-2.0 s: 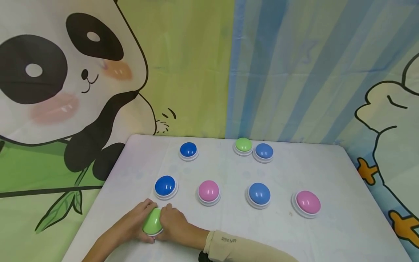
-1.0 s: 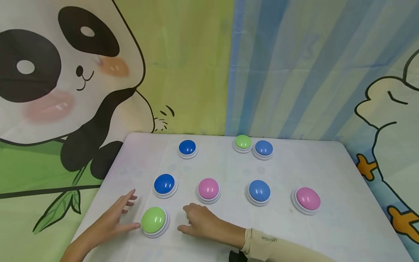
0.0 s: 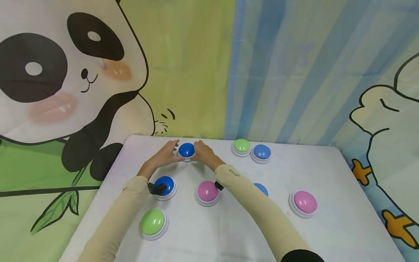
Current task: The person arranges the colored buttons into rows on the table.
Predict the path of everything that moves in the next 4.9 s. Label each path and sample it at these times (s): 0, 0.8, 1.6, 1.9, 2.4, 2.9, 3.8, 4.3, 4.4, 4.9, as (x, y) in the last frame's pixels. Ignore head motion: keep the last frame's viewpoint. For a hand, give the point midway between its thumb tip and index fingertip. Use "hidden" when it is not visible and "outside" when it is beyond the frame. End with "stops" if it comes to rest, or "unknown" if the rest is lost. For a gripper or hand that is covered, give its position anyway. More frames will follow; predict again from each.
dark blue push button: (187, 151) (188, 150) (198, 169) (203, 175) (206, 193) (208, 213) (207, 221) stops
left hand: (180, 150) (183, 153) (191, 173) (196, 180) (199, 200) (202, 219) (200, 228) (201, 226) (201, 225) (197, 207)
right hand: (191, 154) (190, 153) (201, 174) (206, 181) (209, 200) (210, 218) (209, 227) (208, 227) (208, 226) (228, 205)

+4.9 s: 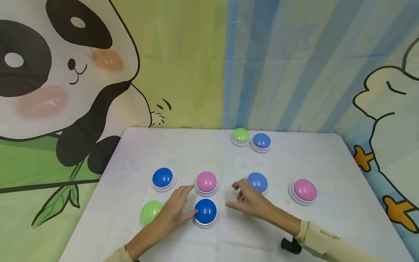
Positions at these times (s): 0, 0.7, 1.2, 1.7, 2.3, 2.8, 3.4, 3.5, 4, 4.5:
green push button: (241, 136) (242, 136) (240, 135) (241, 148) (246, 175) (253, 203) (260, 216) stops
left hand: (196, 199) (237, 138) (237, 137) (235, 149) (239, 178) (246, 208) (255, 221) stops
right hand: (227, 197) (246, 138) (242, 138) (243, 152) (248, 181) (255, 209) (261, 221) (260, 222) stops

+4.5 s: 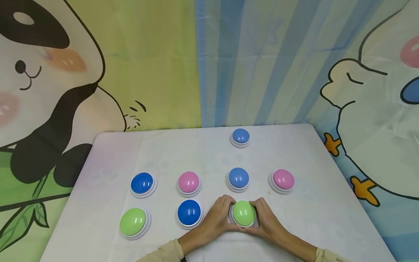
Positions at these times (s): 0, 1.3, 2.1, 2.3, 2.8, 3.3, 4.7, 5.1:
light blue push button: (240, 137) (240, 137) (240, 137) (240, 137) (240, 137) (241, 136) (243, 161) (272, 168)
left hand: (238, 219) (240, 218) (238, 218) (235, 217) (232, 177) (236, 137) (241, 164) (268, 172)
right hand: (244, 219) (243, 218) (245, 217) (250, 215) (249, 182) (244, 140) (246, 166) (274, 173)

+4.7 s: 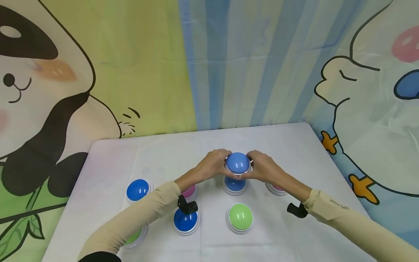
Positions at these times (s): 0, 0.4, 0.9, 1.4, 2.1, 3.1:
light blue push button: (238, 164) (267, 170) (286, 176) (292, 207) (292, 217) (286, 216)
left hand: (236, 167) (264, 174) (281, 181) (286, 211) (285, 221) unknown
right hand: (241, 168) (270, 175) (289, 183) (294, 214) (294, 223) unknown

